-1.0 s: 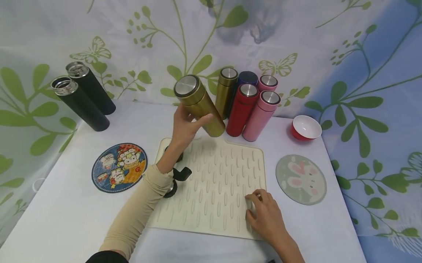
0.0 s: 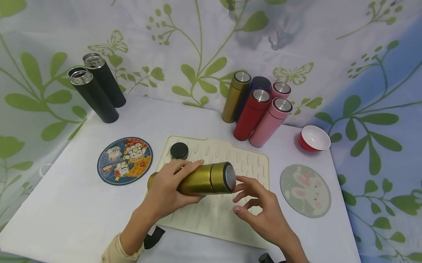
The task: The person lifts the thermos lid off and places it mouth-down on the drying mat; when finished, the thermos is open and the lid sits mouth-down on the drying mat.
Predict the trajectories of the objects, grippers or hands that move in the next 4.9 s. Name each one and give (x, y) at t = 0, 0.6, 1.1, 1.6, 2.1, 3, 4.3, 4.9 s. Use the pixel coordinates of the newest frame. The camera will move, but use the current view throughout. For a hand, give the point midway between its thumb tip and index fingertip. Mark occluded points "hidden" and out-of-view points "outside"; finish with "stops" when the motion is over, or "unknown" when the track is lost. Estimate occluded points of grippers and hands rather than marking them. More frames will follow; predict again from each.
gold thermos body: (185, 181) (181, 189) (179, 186) (174, 191) (176, 188) (169, 185) (176, 188) (127, 170)
gold thermos lid: (223, 178) (224, 192) (225, 194) (217, 193) (219, 193) (214, 187) (212, 185) (213, 171)
left hand: (206, 181) (205, 193) (203, 193) (197, 194) (199, 191) (194, 187) (184, 189) (134, 173)
right hand: (236, 193) (218, 190) (214, 195) (214, 189) (213, 193) (214, 185) (214, 200) (211, 173)

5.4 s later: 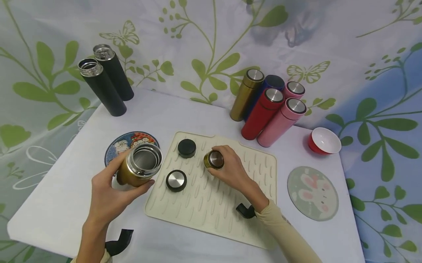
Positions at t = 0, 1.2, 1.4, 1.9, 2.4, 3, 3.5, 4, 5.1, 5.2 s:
gold thermos body: (138, 166) (141, 166) (143, 162) (145, 142) (143, 119) (139, 92) (136, 82) (135, 80) stops
left hand: (144, 169) (148, 168) (150, 163) (152, 145) (146, 115) (138, 85) (134, 75) (131, 72) (130, 76) (135, 84)
right hand: (213, 159) (217, 154) (229, 161) (254, 185) (260, 202) (258, 207) stops

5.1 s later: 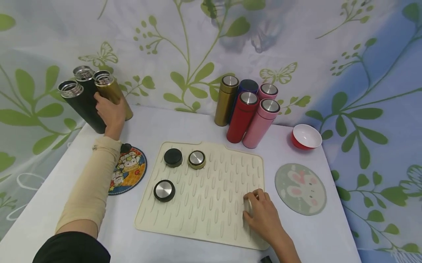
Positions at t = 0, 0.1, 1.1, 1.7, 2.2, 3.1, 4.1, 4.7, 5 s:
gold thermos body: (225, 104) (225, 104) (225, 104) (225, 105) (224, 106) (200, 107) (163, 153) (173, 188) (174, 191)
gold thermos lid: (229, 83) (229, 83) (229, 83) (230, 83) (229, 83) (193, 78) (181, 141) (214, 189) (216, 192)
left hand: (112, 93) (117, 100) (210, 101) (228, 97) (230, 97) (204, 93) (178, 152) (201, 189) (202, 192)
right hand: (248, 206) (247, 206) (248, 206) (248, 206) (248, 207) (248, 205) (243, 199) (216, 186) (211, 190)

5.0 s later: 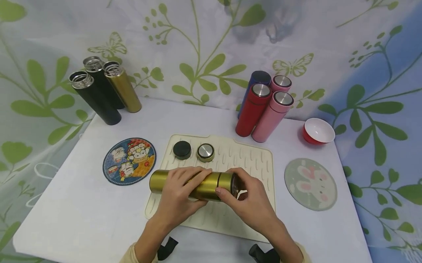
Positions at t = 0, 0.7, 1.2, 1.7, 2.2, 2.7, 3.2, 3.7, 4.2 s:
gold thermos body: (185, 183) (179, 189) (179, 194) (179, 201) (182, 204) (185, 199) (185, 201) (183, 202) (176, 187)
gold thermos lid: (228, 186) (221, 193) (221, 190) (219, 195) (224, 199) (227, 193) (227, 197) (223, 195) (232, 182)
left hand: (213, 186) (207, 193) (207, 196) (205, 200) (210, 203) (214, 197) (214, 201) (209, 201) (184, 189)
right hand: (222, 184) (213, 192) (218, 188) (215, 196) (217, 202) (224, 204) (220, 191) (221, 208) (231, 186)

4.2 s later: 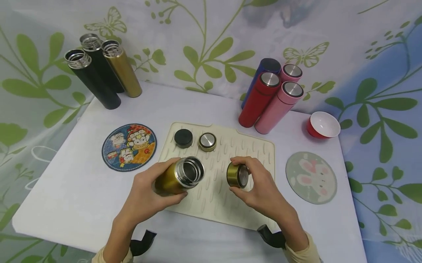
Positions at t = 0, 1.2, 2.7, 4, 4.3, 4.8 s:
gold thermos body: (178, 177) (155, 166) (152, 143) (118, 84) stops
gold thermos lid: (237, 175) (200, 169) stops
left hand: (186, 179) (164, 165) (155, 140) (115, 75) (114, 74) (110, 74)
right hand: (234, 178) (198, 170) (257, 193) stops

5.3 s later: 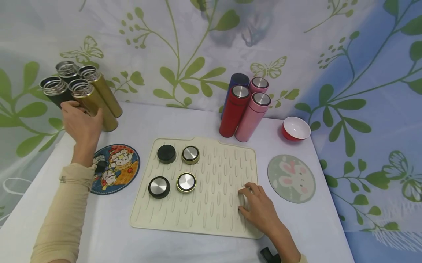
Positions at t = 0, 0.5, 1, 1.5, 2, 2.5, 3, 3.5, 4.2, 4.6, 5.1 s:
red thermos: (233, 111) (233, 111) (233, 111) (233, 111) (233, 111) (231, 113) (228, 116) (210, 106) (191, 138) (194, 157) (191, 175)
left hand: (90, 104) (139, 107) (182, 114) (212, 112) (234, 104) (236, 109) (231, 112) (212, 96) (199, 134) (207, 158) (210, 176)
right hand: (242, 201) (242, 201) (242, 201) (243, 201) (243, 201) (242, 201) (242, 201) (243, 201) (240, 201) (231, 196) (222, 175)

